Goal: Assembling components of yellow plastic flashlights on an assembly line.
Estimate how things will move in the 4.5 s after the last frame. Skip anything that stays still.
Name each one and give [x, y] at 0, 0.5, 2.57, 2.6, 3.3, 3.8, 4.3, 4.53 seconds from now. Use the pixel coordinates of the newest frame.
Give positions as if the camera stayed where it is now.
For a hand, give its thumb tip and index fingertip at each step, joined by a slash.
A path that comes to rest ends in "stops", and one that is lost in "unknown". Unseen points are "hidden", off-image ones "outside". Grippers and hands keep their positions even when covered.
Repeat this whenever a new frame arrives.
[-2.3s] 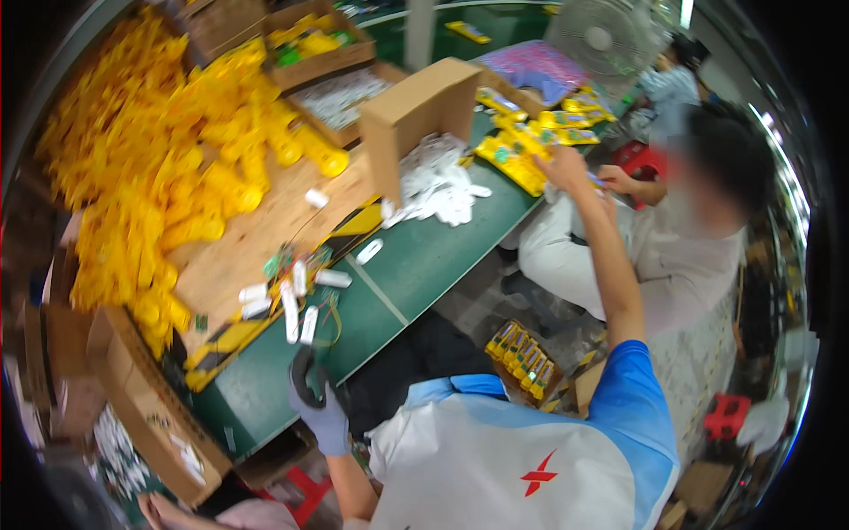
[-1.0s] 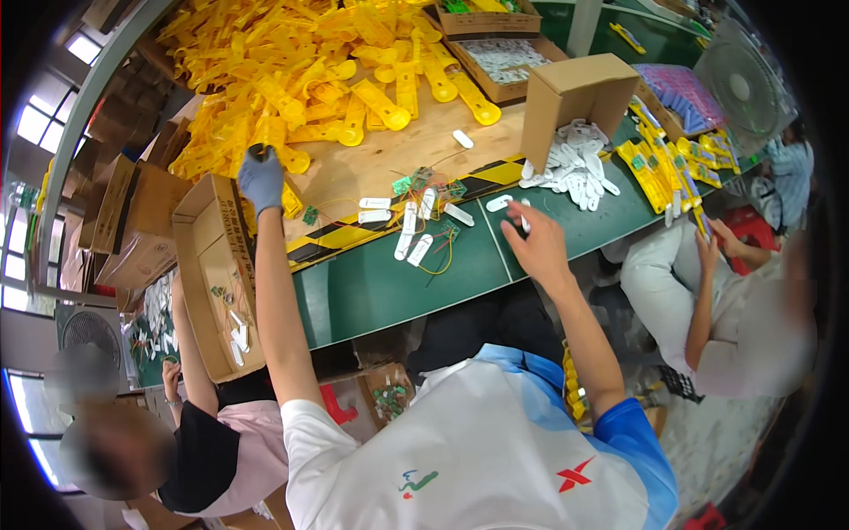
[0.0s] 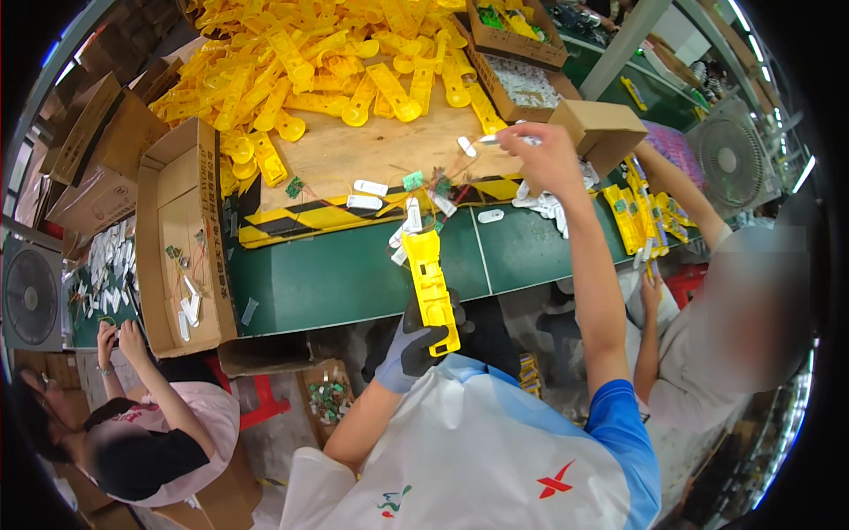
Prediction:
yellow flashlight housing: [431, 291] [412, 260] [404, 285] [397, 288] [393, 277] [348, 293] [379, 289] [391, 297]
green circuit board with wired white battery: [414, 180] [431, 188] [440, 284] [440, 287] [436, 297] [443, 292] [437, 312] [438, 313]
white oval switch cover: [528, 140] [573, 170] hidden hidden [469, 283] [489, 291] [481, 289] [476, 298]
left hand: [446, 334]/[441, 283] [421, 274]/[431, 234] [432, 313]/[424, 279] [430, 317]/[419, 278] [427, 307]/[415, 276] [398, 296]/[387, 272] [422, 315]/[405, 286] [428, 320]/[398, 285]
right hand: [511, 134]/[510, 135] [539, 160]/[534, 170] [563, 225]/[552, 238] [561, 218]/[551, 232] [451, 309]/[448, 287] [459, 287]/[458, 282] [460, 282]/[449, 280] [454, 300]/[448, 288]

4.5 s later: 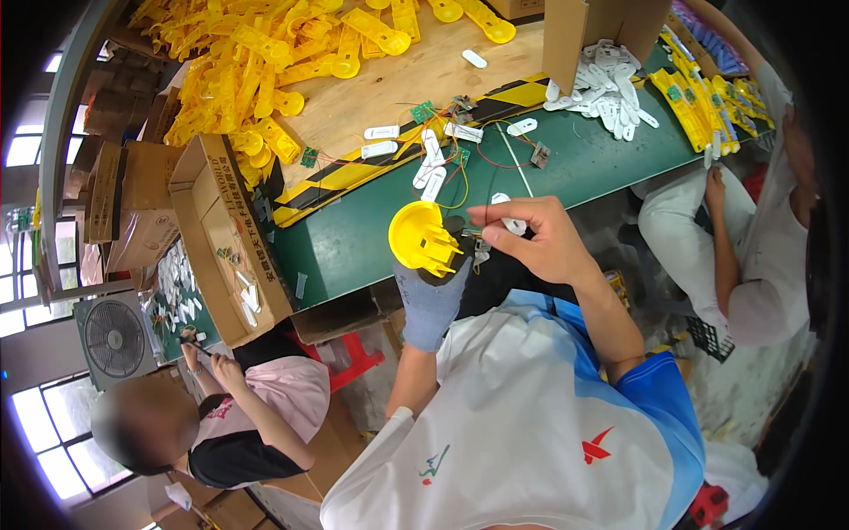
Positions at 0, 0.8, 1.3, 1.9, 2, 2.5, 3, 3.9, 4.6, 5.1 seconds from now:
yellow flashlight housing: [424, 241] [408, 237] [427, 233] [432, 204] [441, 207] [455, 211] [454, 216] [462, 213] [468, 212] [471, 212]
green circuit board with wired white battery: [478, 249] [474, 250] [467, 261] [441, 272] [439, 219] [451, 199] [454, 202] [454, 193] [464, 193] [463, 203]
white oval switch cover: [513, 227] [518, 232] [502, 229] [508, 246] [503, 193] [507, 175] [504, 177] [516, 191] [501, 191] [506, 194]
left hand: [470, 258]/[429, 227] [454, 242]/[433, 214] [451, 239]/[450, 210] [399, 212]/[428, 192] [400, 215]/[431, 194] [426, 205]/[458, 196] [444, 208]/[457, 195] [460, 192]/[466, 191] [462, 191]/[473, 189] [466, 206]/[462, 190]
right hand: [487, 233]/[479, 221] [490, 246]/[482, 232] [478, 251]/[466, 231] [468, 273]/[468, 261] [461, 222]/[463, 211] [464, 193]/[468, 184] [460, 196]/[470, 190] [490, 189]/[483, 185] [479, 196]/[487, 199] [483, 199]/[488, 203]

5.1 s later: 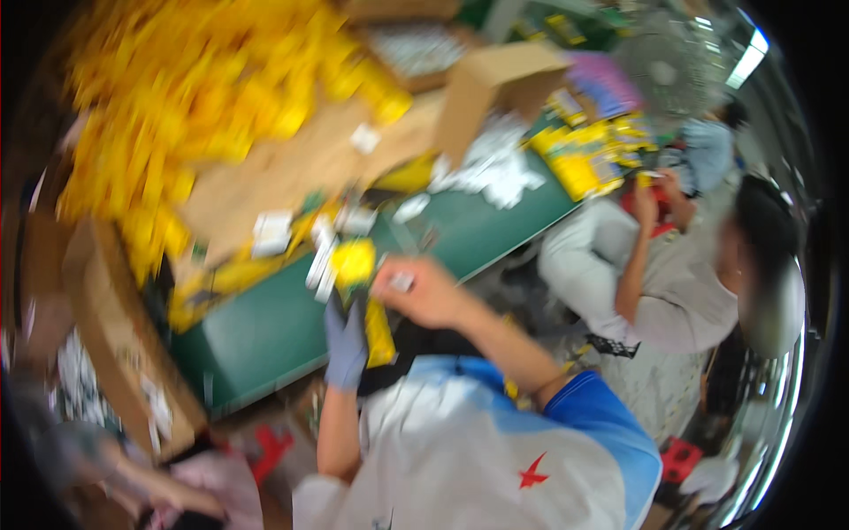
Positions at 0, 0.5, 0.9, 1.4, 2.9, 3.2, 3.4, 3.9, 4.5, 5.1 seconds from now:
yellow flashlight housing: [365, 299] [355, 285] [357, 282] [360, 279] [368, 285] [369, 284] [371, 285] [371, 285] [405, 257] [401, 253]
green circuit board with wired white battery: [356, 291] [350, 274] [353, 272] [352, 266] [364, 268] [365, 268] [366, 269] [372, 272] [396, 250] [395, 234]
white oval switch cover: [401, 281] [402, 262] [392, 259] [380, 255] [380, 261] [378, 263] [378, 267] [381, 270] [414, 248] hidden
left hand: [360, 294]/[352, 277] [348, 281]/[326, 269] [361, 279]/[339, 256] [356, 275]/[343, 262] [369, 277]/[360, 258] [372, 280]/[363, 260] [373, 278]/[361, 260] [374, 281]/[368, 265] [400, 262]/[376, 242] [390, 239]/[354, 209]
right hand: [379, 290]/[383, 292] [398, 273]/[398, 230] [375, 279]/[373, 263] [390, 248]/[387, 240] [386, 275]/[380, 256] [384, 283]/[371, 247] [387, 285]/[371, 254] [388, 283]/[378, 259] [429, 315]/[435, 254] [472, 314]/[462, 305]

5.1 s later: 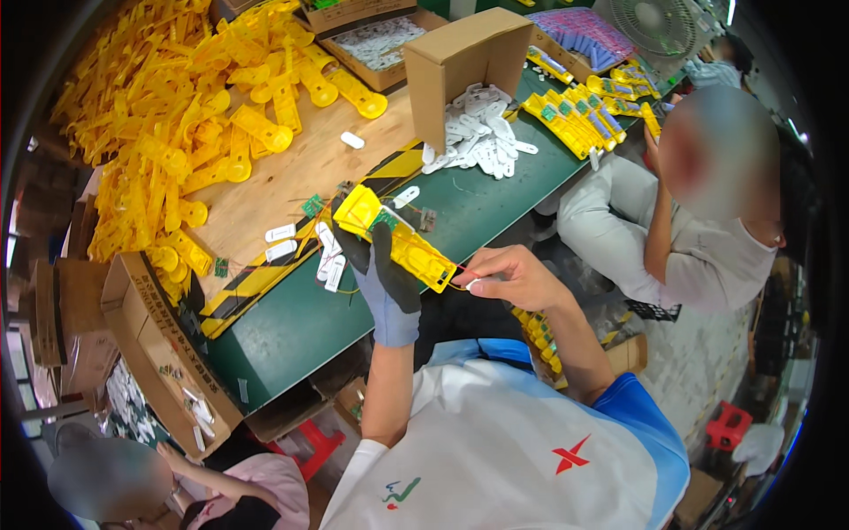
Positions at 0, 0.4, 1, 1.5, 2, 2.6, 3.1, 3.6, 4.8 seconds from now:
yellow flashlight housing: [395, 238] [399, 246] [395, 248] [416, 252] [518, 183] [557, 126] stops
green circuit board with wired white battery: [385, 221] [387, 227] [382, 232] [395, 234] [510, 163] [548, 114] stops
yellow flashlight housing: [263, 129] [263, 129] [263, 129] [263, 129] [263, 129] [263, 129] [263, 129] [222, 145] [307, 396]
green circuit board with wired white battery: [427, 220] [427, 220] [427, 220] [427, 220] [427, 220] [427, 220] [427, 220] [427, 220] [398, 249]
left hand: [378, 226]/[344, 204] [381, 231]/[368, 216] [378, 239]/[367, 220] [392, 246]/[386, 227] [434, 228]/[429, 203] [351, 329]/[345, 308] [255, 173]/[230, 167] [250, 162]/[209, 155] [340, 395]/[302, 368]
right hand: [473, 289]/[462, 281] [452, 290]/[447, 278] [447, 295]/[443, 272] [466, 280]/[437, 236] [553, 226]/[543, 202] [607, 130]/[604, 128] [480, 210]/[478, 201] [427, 231]/[429, 205] [407, 233]/[377, 229]

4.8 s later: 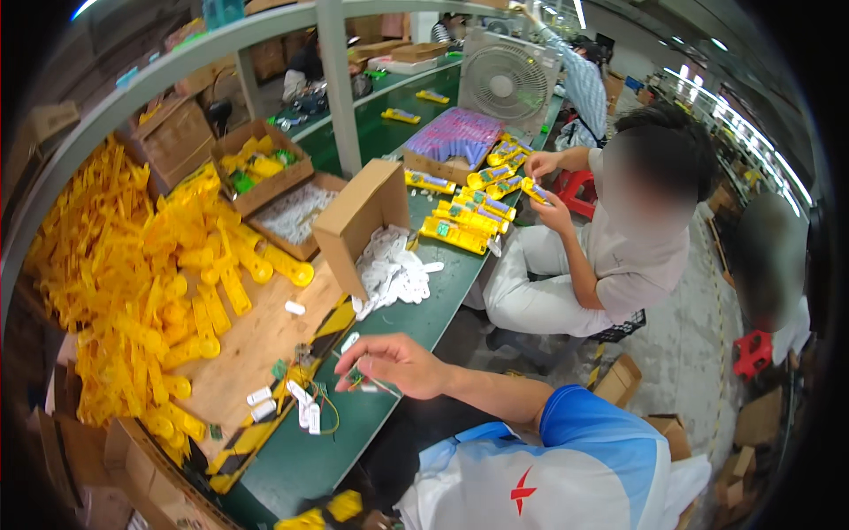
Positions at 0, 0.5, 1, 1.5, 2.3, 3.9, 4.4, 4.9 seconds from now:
yellow flashlight housing: [322, 514] [280, 400] [302, 418] [327, 429] [349, 419] [324, 418] [304, 425] [302, 425]
green circuit board with wired white battery: [356, 378] [312, 374] [346, 393] [363, 417] [343, 408] [307, 405] [291, 415] [288, 414]
left hand: [351, 507]/[311, 494] [323, 394]/[276, 386] [341, 407]/[308, 401] [307, 424]/[316, 409] [324, 417]/[333, 399] [311, 407]/[312, 398] [295, 416]/[291, 410] [290, 417]/[287, 410]
right hand: [358, 365]/[337, 367] [323, 359]/[328, 358] [358, 390]/[351, 381] [376, 410]/[372, 403] [349, 401]/[349, 398] [400, 449]/[386, 436] [389, 458]/[388, 451] [374, 417]/[361, 413]

